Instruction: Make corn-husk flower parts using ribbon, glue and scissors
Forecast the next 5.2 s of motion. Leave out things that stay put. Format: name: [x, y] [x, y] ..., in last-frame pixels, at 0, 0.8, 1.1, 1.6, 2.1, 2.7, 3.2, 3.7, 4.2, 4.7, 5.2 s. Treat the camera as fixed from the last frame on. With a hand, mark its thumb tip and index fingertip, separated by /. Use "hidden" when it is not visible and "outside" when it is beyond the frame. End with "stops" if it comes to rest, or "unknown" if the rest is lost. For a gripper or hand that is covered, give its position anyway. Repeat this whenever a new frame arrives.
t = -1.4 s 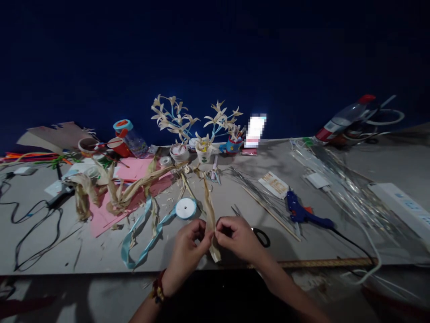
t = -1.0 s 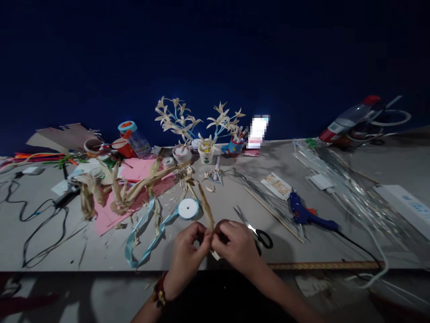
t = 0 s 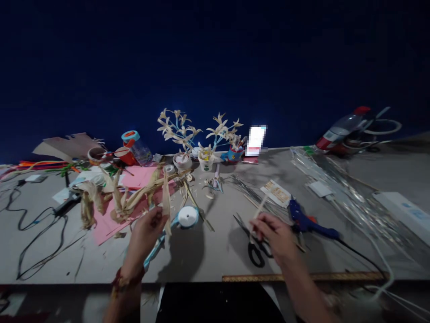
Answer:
wide corn husk piece: [166, 203] [175, 201] stops
narrow corn husk strip: [257, 216] [228, 234] [232, 216] [241, 214] [247, 219] [249, 223] [250, 223] [259, 225] [243, 217] [236, 213] [244, 215]
wooden skewer: [270, 218] [270, 218] [270, 218] [270, 218] [270, 218] [270, 218] [270, 218] [270, 218] [272, 218] [268, 212] [267, 230]
left hand: [164, 216]/[161, 215] [228, 234]/[225, 243] [229, 236]/[226, 245] [226, 235]/[225, 242] [226, 238]/[223, 243] [226, 238]/[223, 244] [222, 235]/[226, 241] [228, 239]/[225, 247] [221, 235]/[221, 240] [214, 231]/[214, 236] [223, 230]/[223, 237]
right hand: [254, 220]/[258, 229] [232, 231]/[232, 235] [231, 231]/[232, 237] [231, 234]/[234, 241] [233, 233]/[232, 238] [234, 231]/[234, 239] [237, 230]/[238, 238] [240, 235]/[240, 241] [274, 225]/[271, 224] [268, 213]/[265, 216] [260, 226]/[256, 225]

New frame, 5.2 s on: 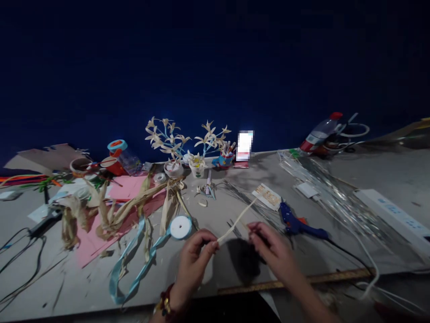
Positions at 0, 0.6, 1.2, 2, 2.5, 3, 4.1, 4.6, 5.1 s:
narrow corn husk strip: [236, 223] [235, 226] [232, 222] [226, 228] [223, 254] [224, 256] [225, 257] [234, 256] [226, 249]
wooden skewer: [259, 236] [224, 249] [225, 255] [225, 261] [226, 262] [228, 263] [232, 263] [269, 281] [236, 260]
left hand: [215, 241]/[216, 247] [215, 250]/[217, 254] [218, 256]/[217, 257] [218, 264]/[217, 259] [213, 262]/[212, 264] [215, 261]/[214, 264] [216, 262]/[215, 264] [214, 258]/[212, 262] [221, 256]/[221, 259]
right hand: [253, 233]/[249, 231] [221, 249]/[224, 266] [221, 252]/[224, 269] [220, 256]/[226, 275] [222, 254]/[226, 273] [222, 255]/[227, 275] [226, 254]/[231, 276] [262, 245]/[268, 268] [224, 256]/[227, 266]

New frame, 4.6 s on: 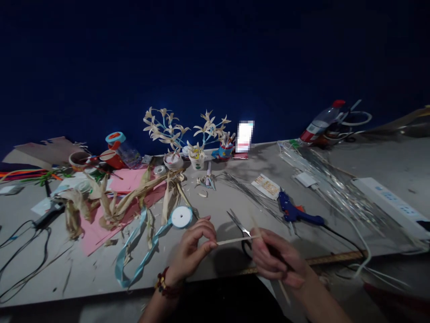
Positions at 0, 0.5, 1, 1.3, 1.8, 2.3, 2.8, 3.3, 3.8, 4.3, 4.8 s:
narrow corn husk strip: [235, 240] [227, 234] [231, 234] [234, 223] [233, 224] [227, 235] [224, 234] [226, 233] [229, 238] [226, 245] [217, 219]
wooden skewer: [269, 261] [237, 243] [246, 246] [227, 245] [226, 246] [229, 251] [230, 251] [230, 251] [234, 249] [255, 270] [261, 209]
left hand: [215, 242]/[214, 245] [223, 240]/[222, 243] [214, 239]/[215, 242] [216, 239]/[218, 244] [215, 242]/[218, 245] [216, 244]/[218, 249] [220, 247]/[221, 249] [223, 248]/[224, 248] [222, 252]/[223, 247] [216, 247]/[215, 251] [208, 232]/[206, 233]
right hand: [263, 229]/[268, 250] [225, 240]/[228, 250] [234, 227]/[231, 247] [220, 242]/[227, 262] [221, 243]/[224, 264] [226, 241]/[232, 268] [227, 244]/[234, 270] [226, 244]/[235, 271] [229, 241]/[237, 266] [238, 241]/[249, 268] [259, 210]/[257, 214]

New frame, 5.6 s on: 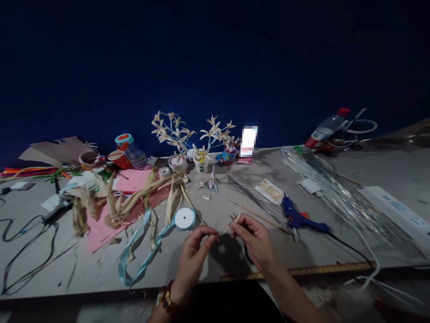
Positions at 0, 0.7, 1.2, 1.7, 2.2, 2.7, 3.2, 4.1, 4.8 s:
narrow corn husk strip: [236, 220] [244, 240] [243, 240] [238, 229] [232, 226] [233, 230] [227, 238] [218, 218] [217, 217]
black-handled scissors: [248, 243] [248, 243] [248, 243] [248, 243] [248, 243] [248, 243] [248, 243] [251, 237] [235, 250]
left hand: [213, 235]/[215, 234] [210, 236]/[212, 235] [216, 238]/[217, 245] [221, 240]/[219, 250] [223, 237]/[220, 244] [223, 234]/[220, 244] [225, 246]/[224, 251] [216, 233]/[216, 239] [218, 230]/[216, 236]
right hand: [232, 223]/[235, 230] [223, 230]/[222, 232] [225, 228]/[224, 231] [225, 222]/[229, 231] [224, 224]/[229, 233] [223, 226]/[227, 235] [230, 227]/[231, 238] [256, 248]/[257, 245] [238, 264]/[242, 268]

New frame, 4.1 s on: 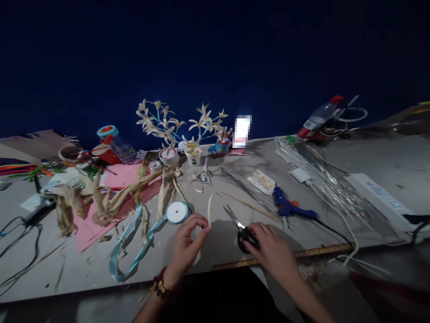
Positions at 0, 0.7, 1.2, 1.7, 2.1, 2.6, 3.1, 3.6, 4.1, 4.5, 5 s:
narrow corn husk strip: [210, 212] [209, 211] [211, 215] [212, 213] [212, 213] [213, 213] [215, 221] [215, 230] [210, 225] stops
black-handled scissors: [242, 229] [226, 246] [226, 244] [226, 244] [226, 242] [227, 241] [232, 234] [224, 217] [225, 212] [221, 221] [221, 239]
left hand: [208, 227]/[207, 232] [209, 224]/[208, 230] [214, 226]/[211, 234] [215, 227]/[212, 233] [216, 226]/[213, 232] [217, 224]/[213, 231] [218, 222]/[214, 227] [215, 229]/[212, 234] [210, 223]/[209, 222] [207, 221]/[206, 225] [207, 224]/[207, 229]
right hand: [248, 238]/[249, 235] [228, 256]/[234, 258] [225, 253]/[231, 254] [225, 253]/[232, 254] [227, 251]/[233, 254] [228, 249]/[233, 252] [231, 242]/[238, 246] [216, 229]/[226, 217] [213, 229]/[225, 218] [214, 232]/[223, 224] [217, 253]/[227, 250]

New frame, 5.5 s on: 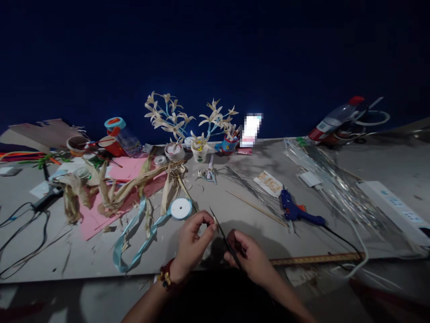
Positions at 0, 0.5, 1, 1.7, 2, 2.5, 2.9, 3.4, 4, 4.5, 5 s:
narrow corn husk strip: [215, 223] [215, 223] [216, 225] [224, 238] [223, 238] [221, 230] [221, 230] [213, 221] stops
black-handled scissors: [226, 240] [227, 240] [228, 244] [238, 221] [236, 219] [244, 217] [244, 218] [230, 245] stops
left hand: [214, 224]/[212, 230] [214, 223]/[213, 229] [214, 226]/[213, 235] [218, 246]/[221, 247] [214, 243]/[219, 245] [215, 227]/[214, 223] [220, 229]/[217, 232] [217, 224]/[215, 228] [215, 225]/[212, 229] [215, 224]/[212, 227] [215, 222]/[213, 226]
right hand: [221, 254]/[233, 252] [224, 251]/[234, 253] [225, 258]/[236, 256] [224, 242]/[233, 226] [223, 241]/[230, 226] [227, 233]/[234, 222] [223, 232]/[233, 225] [230, 263]/[231, 256] [232, 266]/[232, 258] [228, 265]/[234, 254] [227, 263]/[236, 254]

